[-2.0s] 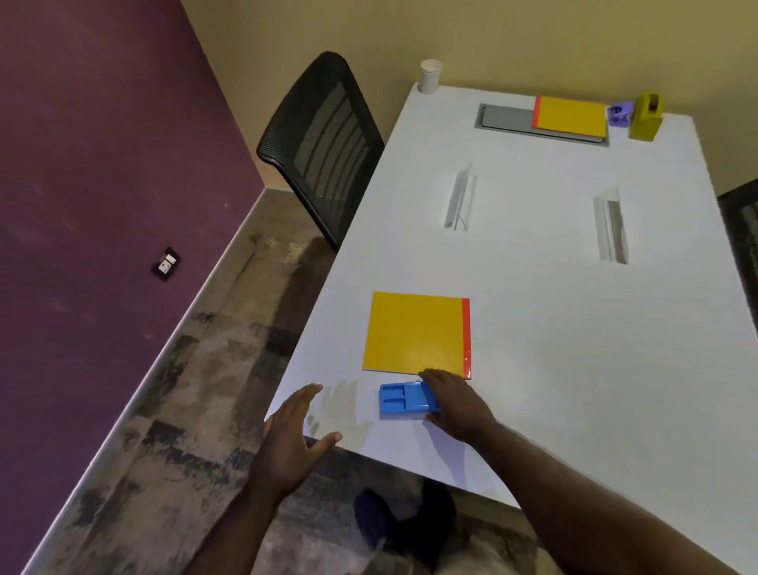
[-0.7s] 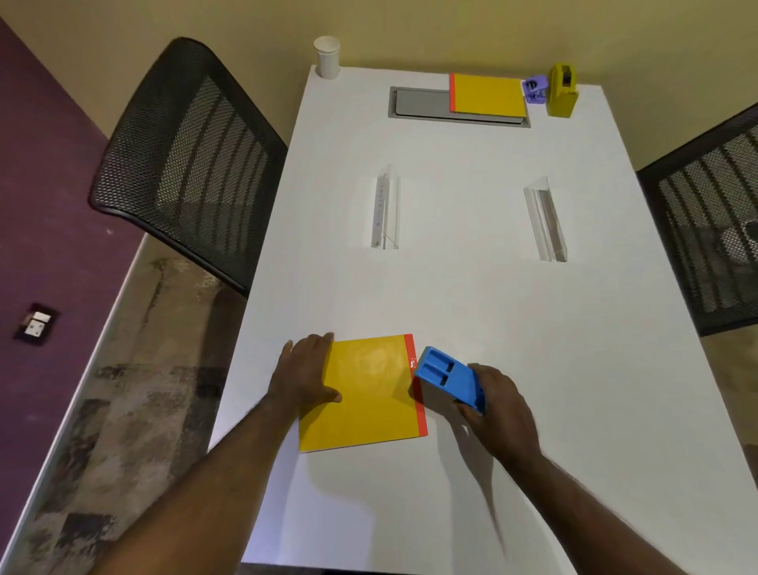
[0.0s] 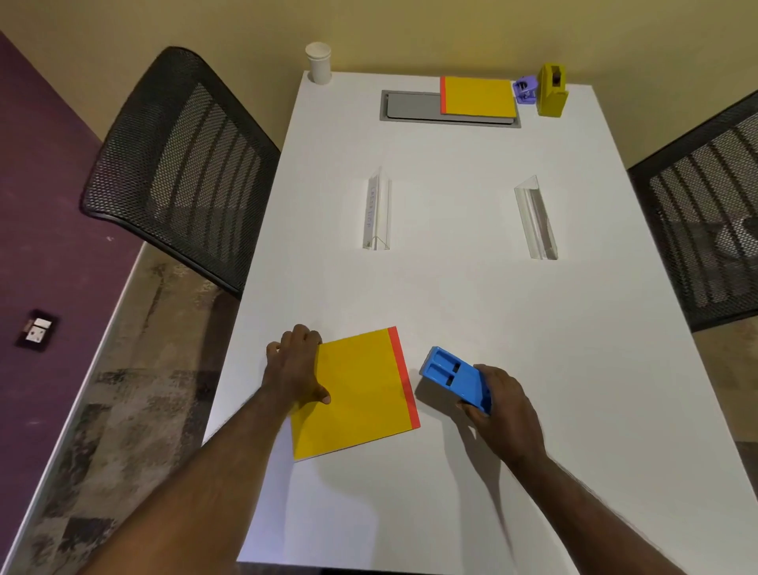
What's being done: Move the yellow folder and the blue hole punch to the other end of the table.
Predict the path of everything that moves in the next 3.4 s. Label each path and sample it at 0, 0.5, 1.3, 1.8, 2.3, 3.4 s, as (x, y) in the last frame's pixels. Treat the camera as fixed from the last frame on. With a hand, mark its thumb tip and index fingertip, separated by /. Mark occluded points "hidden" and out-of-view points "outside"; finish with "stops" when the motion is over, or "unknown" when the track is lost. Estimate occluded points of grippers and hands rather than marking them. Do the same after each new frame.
yellow folder with red strip: (353, 392) (315, 417) outside outside outside (3, 31)
blue hole punch: (457, 378) (437, 379) (86, 518) outside outside outside
left hand: (335, 399)/(316, 344) (280, 416)/(277, 402) outside outside outside outside
right hand: (458, 405)/(475, 373) (440, 406)/(454, 372) (111, 547)/(124, 489) outside/(19, 418) outside/(4, 282) outside

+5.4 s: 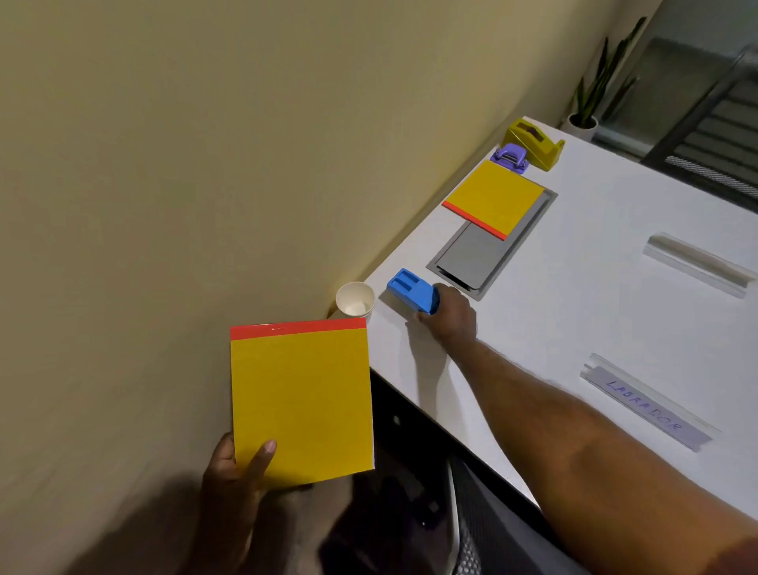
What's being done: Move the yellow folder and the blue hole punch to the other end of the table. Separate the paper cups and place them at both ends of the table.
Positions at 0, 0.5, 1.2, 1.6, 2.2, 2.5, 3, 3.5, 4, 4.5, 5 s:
yellow folder with red strip: (302, 402) (320, 378) (344, 346) (409, 286) (477, 246) (461, 253) (446, 251) stops
blue hole punch: (416, 292) (394, 280) (400, 286) stops
white paper cup: (354, 300) (354, 300) (354, 300) (354, 300) (354, 300) (354, 300) (354, 300) (354, 300) (354, 300) (355, 302) (385, 298)
right hand: (415, 316)/(429, 298) (393, 300)/(409, 284) (420, 301)/(398, 318) (462, 314)/(452, 305) (499, 274)/(493, 271) (484, 272)/(482, 281) (470, 269)/(475, 275) (469, 266)/(474, 284) (426, 266)/(429, 264) (345, 323)/(363, 279) (373, 314)/(395, 277)

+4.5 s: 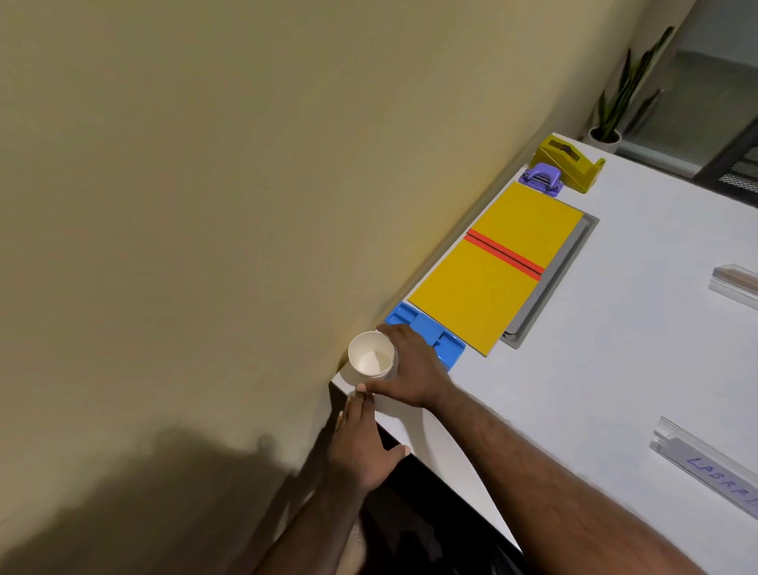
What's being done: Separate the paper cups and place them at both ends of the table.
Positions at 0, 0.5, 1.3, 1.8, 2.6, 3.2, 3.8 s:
white paper cup: (371, 356) (409, 356) outside outside outside outside outside
left hand: (407, 437)/(362, 381) (406, 438)/(360, 383) outside/(536, 514) outside outside outside outside
right hand: (359, 385)/(381, 327) (395, 381)/(421, 331) outside unknown

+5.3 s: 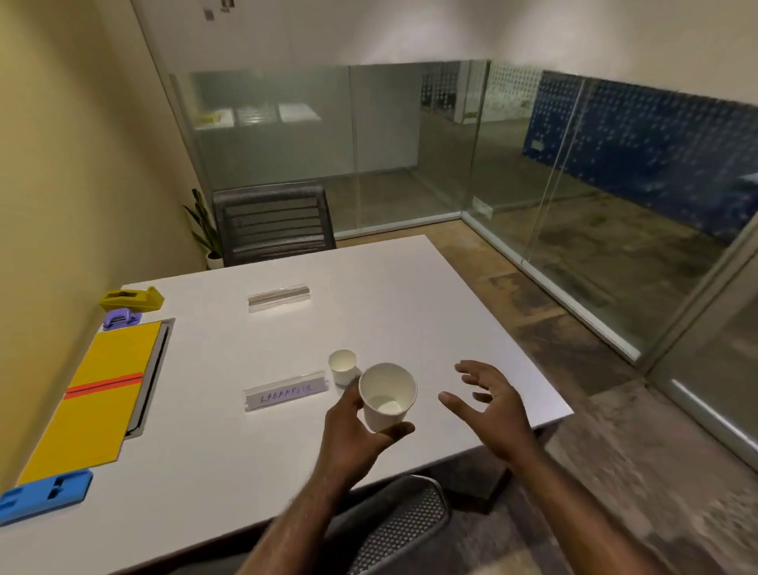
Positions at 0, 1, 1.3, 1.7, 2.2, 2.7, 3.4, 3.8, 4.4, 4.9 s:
white paper cup: (386, 396) outside outside (689, 267) (623, 206) (571, 169) (471, 149) (428, 143) (385, 149) (364, 165)
left hand: (421, 431)/(392, 379) outside/(739, 355) outside/(737, 333) (693, 296)/(674, 263) (616, 231)/(591, 212) (565, 194)/(540, 184) (437, 212)/(415, 205) (410, 230)/(389, 229) (391, 235)/(381, 245) (389, 241)/(380, 250)
right hand: (446, 397)/(458, 367) outside outside (682, 275)/(686, 256) (617, 213)/(616, 199) (569, 177)/(562, 166) (471, 157)/(463, 147) (430, 149)/(417, 144) (389, 156)/(373, 154) (371, 172)/(353, 172)

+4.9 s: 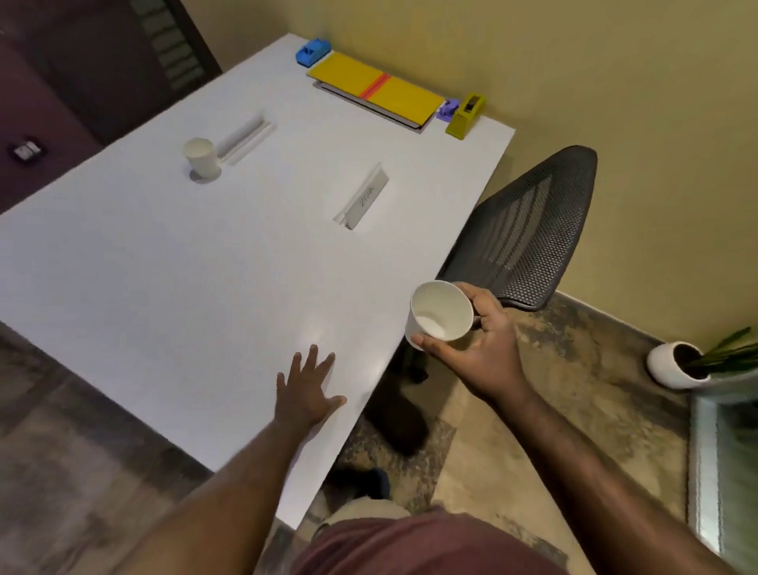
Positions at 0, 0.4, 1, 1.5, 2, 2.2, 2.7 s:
white paper cup: (438, 314) (388, 247) (361, 199) (326, 212) (319, 216) (320, 217) (325, 219)
left hand: (344, 398)/(329, 353) (342, 404)/(326, 357) (322, 341)/(302, 318) (302, 319)/(268, 293) (302, 322)/(268, 295) (301, 322)/(267, 297) (301, 328)/(266, 301)
right hand: (414, 336)/(443, 290) (374, 270)/(385, 227) (350, 215)/(355, 189) (321, 227)/(328, 208) (315, 232)/(324, 207) (316, 233)/(327, 204) (341, 253)/(350, 202)

